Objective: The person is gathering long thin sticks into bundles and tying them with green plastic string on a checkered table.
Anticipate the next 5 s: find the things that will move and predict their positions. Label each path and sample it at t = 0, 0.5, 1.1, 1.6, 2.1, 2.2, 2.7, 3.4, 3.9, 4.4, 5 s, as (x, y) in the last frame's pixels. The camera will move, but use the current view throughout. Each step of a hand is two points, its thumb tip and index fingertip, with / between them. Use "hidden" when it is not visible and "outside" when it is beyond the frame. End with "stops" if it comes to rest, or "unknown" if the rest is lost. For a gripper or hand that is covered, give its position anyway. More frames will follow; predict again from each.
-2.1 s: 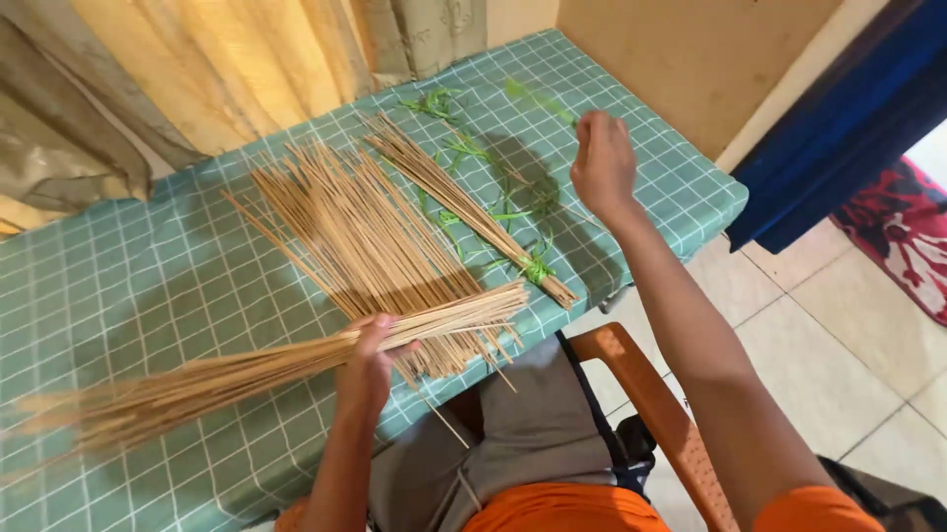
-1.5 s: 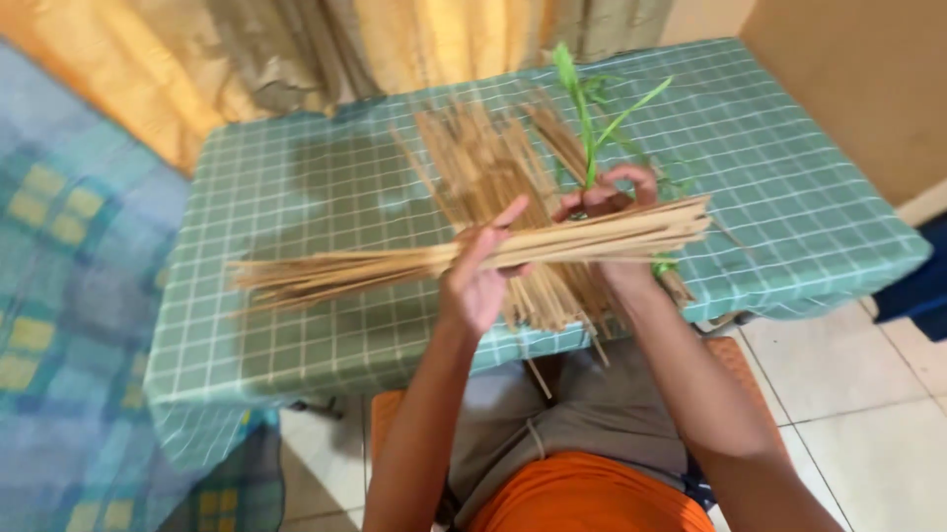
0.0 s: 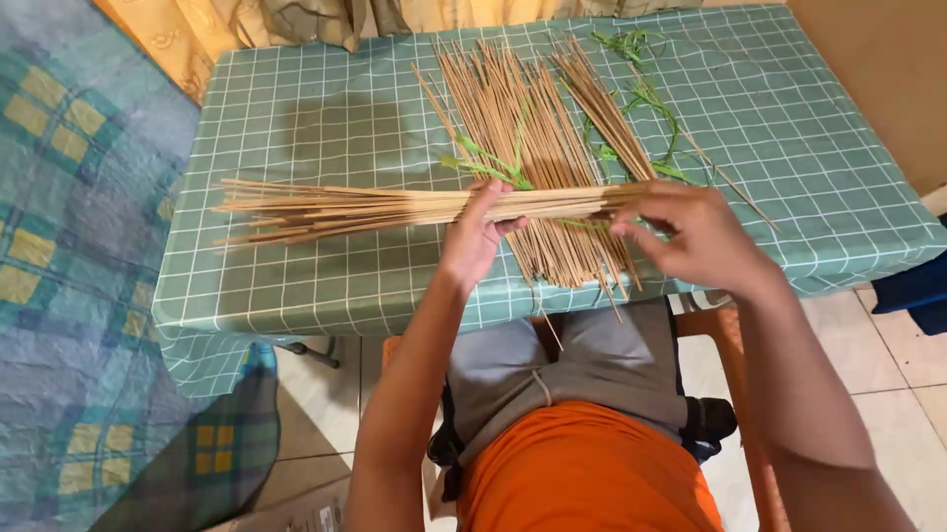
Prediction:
large bundle of thin sticks: (441, 207) (439, 201) (429, 214) (422, 219) (447, 221) (442, 218) (398, 208) (389, 212) (437, 213) (428, 213) (449, 218)
green plastic string: (525, 186) (653, 139) (631, 169) (622, 170) (550, 179) (538, 178) (513, 178) (553, 234) (552, 213) (584, 245) (585, 247)
left hand: (497, 182)/(504, 182) (460, 176)/(469, 180) (490, 190)/(501, 205) (543, 206)/(556, 216) (527, 198)/(535, 206) (516, 194)/(527, 200) (500, 185)/(511, 191) (519, 187)/(536, 200) (518, 192)/(537, 191) (558, 229)/(569, 239) (562, 235)/(568, 229)
right hand: (622, 227)/(613, 223) (732, 167)/(717, 164) (651, 188)/(639, 193) (637, 189)/(629, 196) (572, 227)/(570, 230) (559, 231)/(558, 238) (551, 262)/(532, 269) (602, 222)/(579, 223) (579, 230)/(564, 227) (599, 178)/(588, 173) (623, 165)/(620, 176)

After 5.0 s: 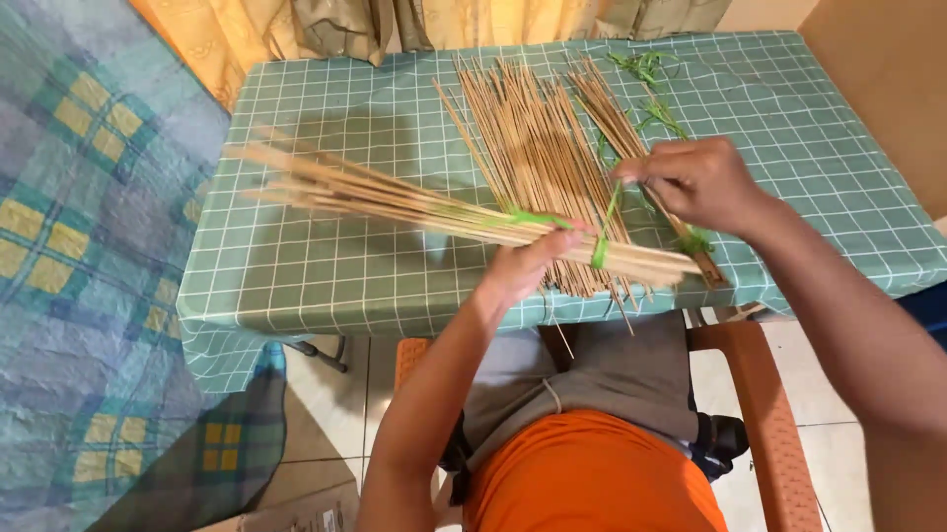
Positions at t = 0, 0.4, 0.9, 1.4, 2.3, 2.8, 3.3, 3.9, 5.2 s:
large bundle of thin sticks: (466, 220) (397, 220) (404, 212) (402, 215) (376, 220) (380, 205) (384, 224) (377, 236) (383, 222)
green plastic string: (599, 251) (581, 227) (586, 239) (597, 228) (562, 200) (570, 240) (564, 240) (572, 242) (546, 241)
left hand: (577, 239)/(583, 233) (570, 195)/(566, 201) (572, 220)/(575, 211) (573, 217)/(583, 215) (538, 180)/(541, 172) (549, 234)/(546, 230) (567, 252)/(562, 231) (554, 260)/(546, 244) (534, 228)/(530, 216)
right hand: (638, 172)/(635, 182) (613, 236)/(618, 237) (621, 261)/(608, 256) (651, 168)/(629, 175) (610, 239)/(595, 240) (588, 210)/(577, 211) (587, 201)/(576, 207) (593, 193)/(584, 201) (556, 228)/(553, 227)

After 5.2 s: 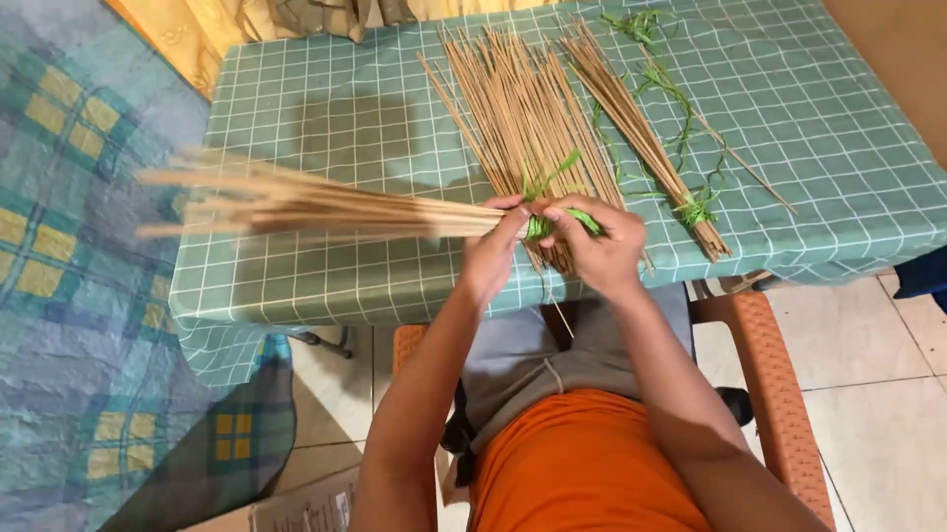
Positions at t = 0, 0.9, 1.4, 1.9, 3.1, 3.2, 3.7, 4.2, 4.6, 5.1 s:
large bundle of thin sticks: (370, 211) (352, 205) (350, 188) (350, 187) (338, 185) (343, 182) (339, 182) (323, 187) stops
green plastic string: (540, 223) (524, 223) (526, 232) (532, 243) (521, 246) (525, 249) (536, 241) stops
left hand: (528, 210)/(523, 197) (528, 219)/(521, 207) (526, 215)/(523, 212) (533, 215)/(520, 208) (527, 198)/(525, 211) (531, 197)/(521, 210) (539, 212)/(535, 223) (547, 217)/(525, 242) (539, 216)/(516, 237) (550, 201)/(525, 230)
right hand: (549, 210)/(546, 209) (537, 220)/(534, 213) (536, 226)/(534, 220) (543, 231)/(529, 225) (533, 239)/(526, 239) (537, 236)/(526, 237) (551, 231)/(550, 223) (558, 228)/(543, 207) (543, 233)/(540, 216) (548, 223)/(539, 218)

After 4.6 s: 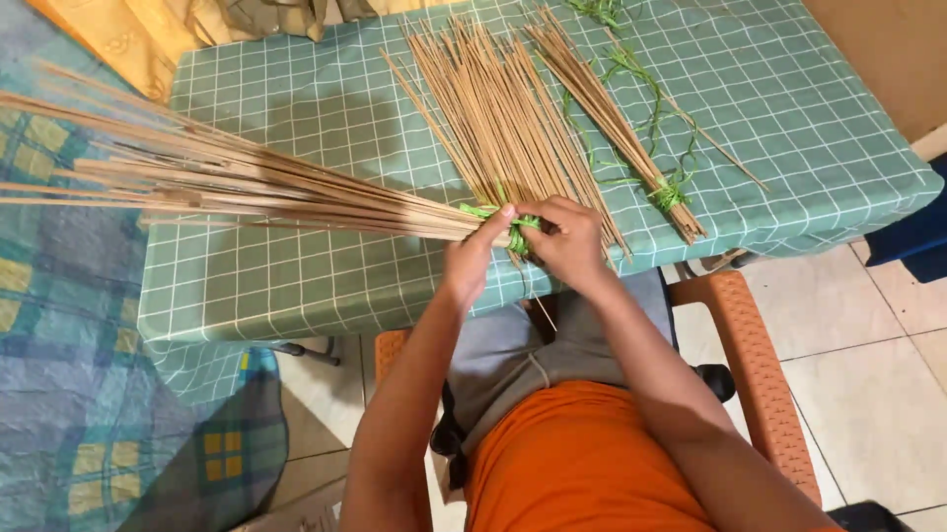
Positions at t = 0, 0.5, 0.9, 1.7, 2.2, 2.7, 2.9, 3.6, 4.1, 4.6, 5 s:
large bundle of thin sticks: (289, 194) (289, 199) (292, 187) (324, 169) (308, 168) (286, 182) (279, 188) (286, 184) (274, 178) (295, 176) (303, 187)
green plastic string: (518, 236) (516, 233) (516, 236) (507, 244) (511, 240) (518, 233) (518, 234) (507, 233) (518, 236) (497, 231) (491, 227)
left hand: (514, 208)/(494, 230) (523, 192)/(503, 222) (514, 207)/(499, 218) (506, 202)/(488, 197) (500, 208)/(482, 205) (534, 192)/(510, 198) (530, 188)/(506, 196) (503, 193)/(483, 203) (522, 214)/(495, 201) (491, 193)/(476, 195) (475, 179)/(482, 189)
right hand: (521, 224)/(516, 208) (524, 214)/(516, 209) (514, 218)/(524, 220) (512, 230)/(506, 231) (522, 232)/(517, 223) (534, 219)/(520, 198) (539, 214)/(521, 198) (521, 228)/(522, 218) (531, 227)/(517, 205) (516, 228)/(506, 222) (542, 218)/(506, 226)

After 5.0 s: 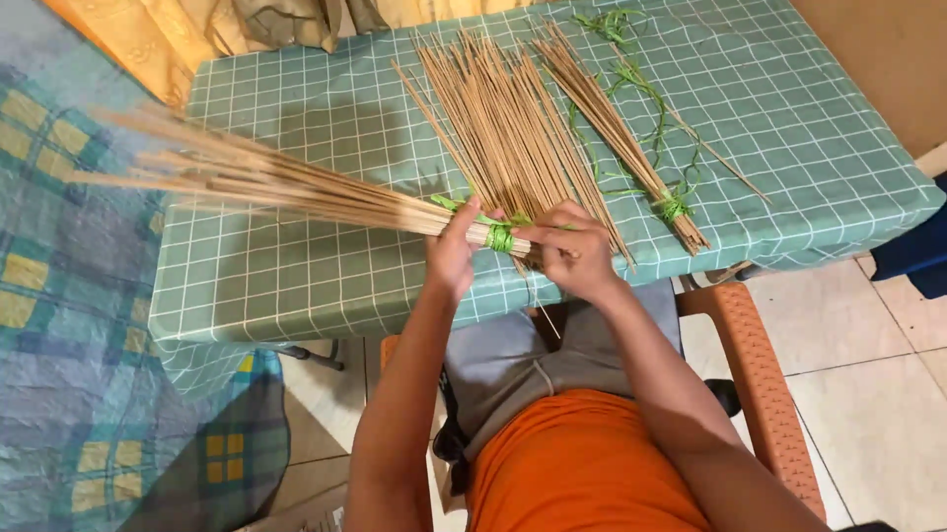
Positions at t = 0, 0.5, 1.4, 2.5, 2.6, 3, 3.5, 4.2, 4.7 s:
large bundle of thin sticks: (318, 194) (327, 189) (415, 126) (614, 141) (614, 142) (613, 156) stops
green plastic string: (499, 236) (501, 238) (558, 238) (640, 173) (648, 181) (667, 219) stops
small bunch of thin sticks: hidden hidden hidden hidden hidden (455, 160) (457, 160) (462, 160) (431, 124)
left hand: (485, 189)/(491, 199) (481, 195)/(483, 204) (519, 229)/(520, 232) (485, 218)/(488, 229) (490, 222)/(491, 232) (503, 222)/(497, 232) (507, 220)/(507, 227) (495, 202)/(513, 199) (493, 199)/(500, 194)
right hand: (549, 228)/(514, 235) (562, 231)/(530, 237) (528, 251)/(527, 195) (621, 206)/(646, 175) (616, 207)/(632, 193) (588, 233)/(592, 237) (595, 217)/(601, 222) (547, 228)/(545, 228) (517, 254)/(514, 257)

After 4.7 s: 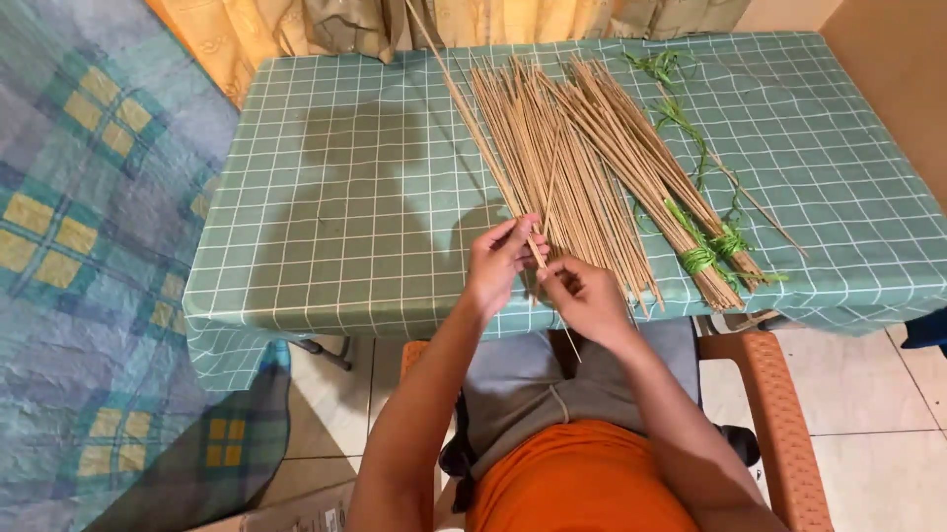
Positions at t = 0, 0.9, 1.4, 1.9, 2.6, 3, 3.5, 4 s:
small bunch of thin sticks: (478, 142) (484, 157) (503, 168) (510, 164) (547, 186) (543, 170) (543, 150) (537, 141)
left hand: (528, 221)/(535, 217) (514, 218)/(528, 225) (515, 215)/(525, 222) (515, 215)/(529, 220) (542, 225)/(548, 226) (551, 224)/(552, 223) (541, 205)/(547, 201) (540, 197)/(548, 194)
right hand: (547, 277)/(543, 279) (537, 277)/(538, 271) (541, 284)/(542, 266) (550, 282)/(552, 245) (584, 255)/(588, 216) (557, 259)/(556, 235) (598, 256)/(601, 249) (599, 271)/(613, 274)

